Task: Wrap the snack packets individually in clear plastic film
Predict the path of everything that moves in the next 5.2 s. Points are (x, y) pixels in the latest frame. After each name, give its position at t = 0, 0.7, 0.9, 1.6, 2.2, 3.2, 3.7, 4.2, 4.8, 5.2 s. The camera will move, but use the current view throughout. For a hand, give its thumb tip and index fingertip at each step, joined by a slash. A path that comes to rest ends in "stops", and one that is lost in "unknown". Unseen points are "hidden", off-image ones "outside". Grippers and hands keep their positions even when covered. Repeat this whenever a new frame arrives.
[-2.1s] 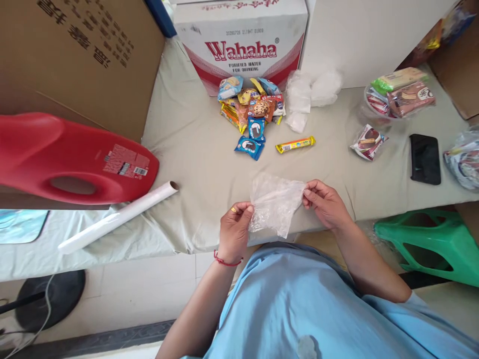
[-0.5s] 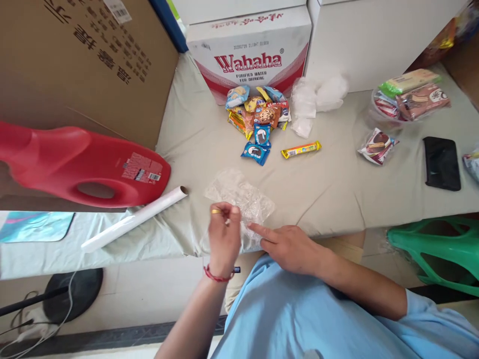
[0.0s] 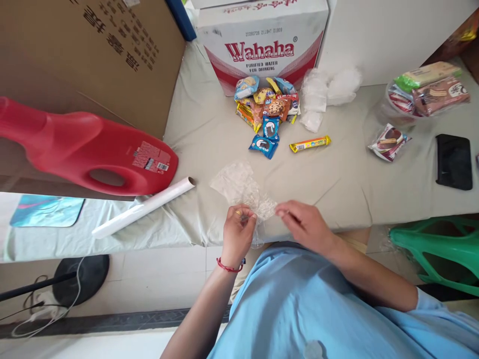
clear plastic film sheet: (243, 191) (268, 187) (271, 190) (277, 190) (276, 193) (266, 192) (267, 201) stops
light blue snack packet: (247, 88) (247, 88) (247, 88) (247, 88) (247, 88) (247, 88) (247, 88) (247, 88) (261, 80) (294, 185)
brown snack packet: (277, 107) (277, 107) (277, 107) (277, 107) (277, 107) (277, 107) (270, 105) (297, 129) stops
red and white snack packet: (293, 104) (293, 104) (293, 104) (293, 104) (293, 104) (293, 104) (297, 110) (301, 116) (304, 116) (306, 116)
left hand: (255, 215)/(254, 218) (231, 204)/(222, 209) (235, 204)/(228, 207) (261, 193)/(261, 178) (260, 193)/(259, 177) (236, 188)/(230, 173) (244, 187)/(241, 172) (245, 187)/(242, 171) (245, 188)/(242, 171) (248, 192)/(245, 176)
right hand: (280, 214)/(271, 214) (302, 178)/(305, 182) (304, 178)/(309, 180) (316, 189)/(312, 178) (309, 223)/(313, 232) (307, 175)/(304, 162) (280, 117)/(270, 97) (300, 126)/(290, 117) (262, 79)/(264, 89) (294, 180)/(296, 185)

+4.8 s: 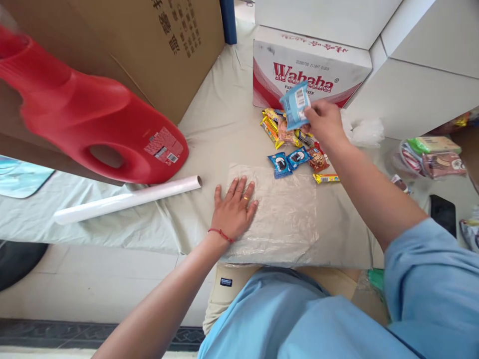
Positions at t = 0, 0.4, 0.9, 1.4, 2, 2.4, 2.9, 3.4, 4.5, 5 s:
clear plastic film sheet: (273, 211) (273, 211) (273, 211) (273, 211) (273, 211) (276, 226) (272, 214) (273, 211) (273, 203) (275, 206)
light blue snack packet: (296, 105) (306, 211) (276, 216) (287, 214) (279, 217) stops
left hand: (255, 202)/(255, 184) (257, 208)/(256, 190) (254, 213)/(254, 195) (255, 214)/(256, 194) (237, 223)/(252, 209) (232, 258)/(249, 238) (229, 224)/(235, 232) (226, 220)/(221, 213) (241, 214)/(235, 199) (247, 212)/(251, 206)
right hand: (301, 106)/(298, 114) (311, 207)/(308, 211) (289, 203)/(283, 199) (289, 224)/(279, 202) (304, 273)/(300, 240) (315, 230)/(306, 228) (303, 205)/(301, 209) (307, 189)/(296, 185) (262, 182)/(248, 166) (266, 180)/(263, 177)

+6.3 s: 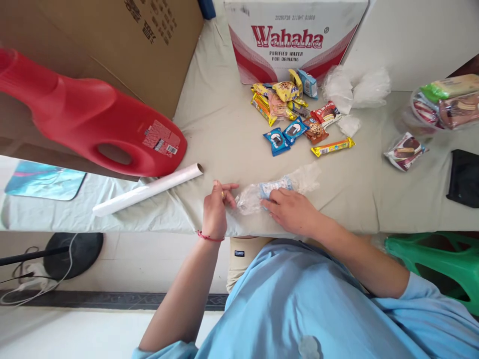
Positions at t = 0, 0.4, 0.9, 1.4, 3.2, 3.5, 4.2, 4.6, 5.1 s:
clear plastic film sheet: (277, 189) (275, 190) (277, 187) (288, 186) (377, 130) (367, 125) (357, 126) stops
light blue snack packet: (276, 190) (274, 192) (275, 189) (280, 187) (378, 131) (368, 126) (357, 126) stops
clear plastic film sheet: (349, 125) (349, 125) (349, 125) (349, 125) (349, 125) (349, 125) (344, 118) (331, 165) (286, 160)
left hand: (224, 185)/(231, 198) (244, 199)/(232, 179) (248, 203)/(243, 205) (278, 203)/(287, 189) (237, 208)/(243, 204) (237, 208)/(242, 203) (238, 209)/(243, 203) (267, 193)/(274, 191) (296, 164)/(289, 167)
right hand: (271, 211)/(260, 202) (275, 215)/(267, 214) (270, 213)/(260, 208) (310, 187)/(302, 184) (395, 117)/(385, 120) (383, 116)/(381, 112) (347, 124)/(347, 122) (340, 167)/(346, 165) (302, 186)/(303, 181)

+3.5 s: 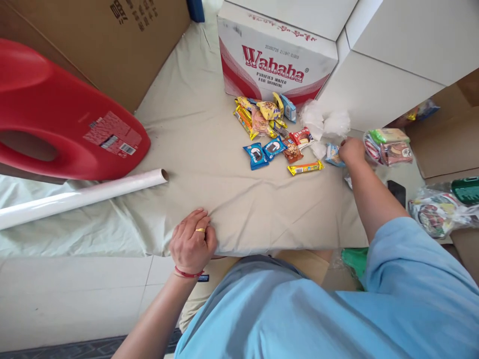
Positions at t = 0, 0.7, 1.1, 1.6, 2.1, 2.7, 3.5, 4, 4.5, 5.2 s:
clear plastic film sheet: (318, 150) (316, 144) (305, 186) (266, 179) (244, 157) (261, 166) (272, 176) (284, 162) (264, 179) (276, 180)
long yellow snack bar: (305, 168) (305, 168) (305, 168) (305, 168) (269, 170) (257, 156) stops
left hand: (206, 224)/(213, 219) (207, 225)/(214, 219) (244, 210)/(251, 208) (274, 183)/(267, 184) (246, 163)/(237, 160) (257, 173)/(257, 174) (257, 170)/(253, 175) (250, 163)/(254, 179) (269, 178)/(263, 181) (260, 168)/(258, 170)
right hand: (344, 148)/(343, 144) (319, 149)/(319, 148) (312, 188)/(317, 187) (278, 204)/(280, 199) (279, 172)/(269, 165) (277, 173)/(274, 172) (291, 179)/(295, 183) (284, 189)/(284, 190) (271, 192)/(271, 191) (291, 185)/(292, 190)

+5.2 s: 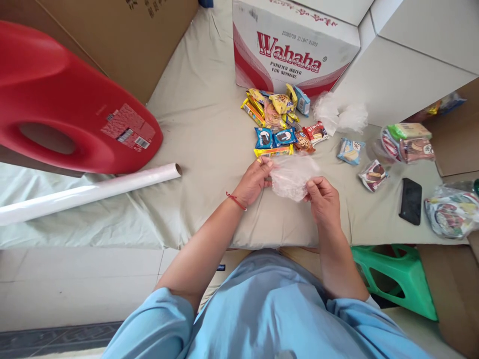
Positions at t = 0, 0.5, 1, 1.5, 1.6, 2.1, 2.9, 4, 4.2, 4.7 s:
clear plastic film sheet: (293, 177) (285, 177) (289, 175) (290, 175) (293, 177) (294, 169) (299, 175) (301, 189) (306, 193) (299, 190)
left hand: (276, 164)/(271, 166) (275, 168)/(262, 160) (283, 173)/(278, 174) (279, 166)/(275, 171) (281, 168)/(276, 173) (280, 166)/(270, 174) (273, 178)/(270, 178) (290, 194)/(288, 192) (289, 194)/(281, 195) (272, 160)/(282, 191)
right hand: (307, 182)/(306, 187) (305, 181)/(305, 179) (306, 180)/(307, 172) (318, 179)/(316, 179) (310, 183)/(308, 181) (298, 180)/(297, 182) (325, 176)/(327, 179) (333, 171)/(330, 176) (343, 173)/(336, 172) (335, 173)/(329, 176)

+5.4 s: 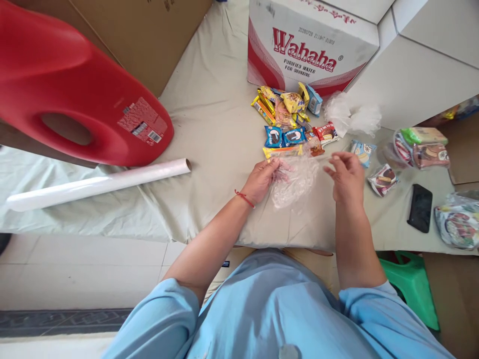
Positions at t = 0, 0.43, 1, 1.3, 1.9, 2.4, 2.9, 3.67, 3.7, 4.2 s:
clear plastic film sheet: (295, 181) (296, 160) (292, 183) (277, 183) (284, 182) (276, 187) (286, 197) (280, 193) stops
left hand: (284, 158)/(288, 170) (287, 164)/(293, 159) (259, 150)/(259, 164) (238, 176)/(229, 165) (256, 194)/(254, 205) (262, 214)/(256, 210) (255, 221)/(264, 191) (234, 204)/(245, 191) (233, 202)/(243, 189) (258, 190)/(258, 176)
right hand: (334, 156)/(338, 158) (291, 166)/(298, 169) (325, 191)/(330, 194) (307, 196)/(312, 198) (319, 186)/(318, 188) (296, 200)/(287, 194) (328, 219)/(322, 226) (253, 242)/(239, 234) (253, 241)/(239, 234) (259, 242)/(248, 235)

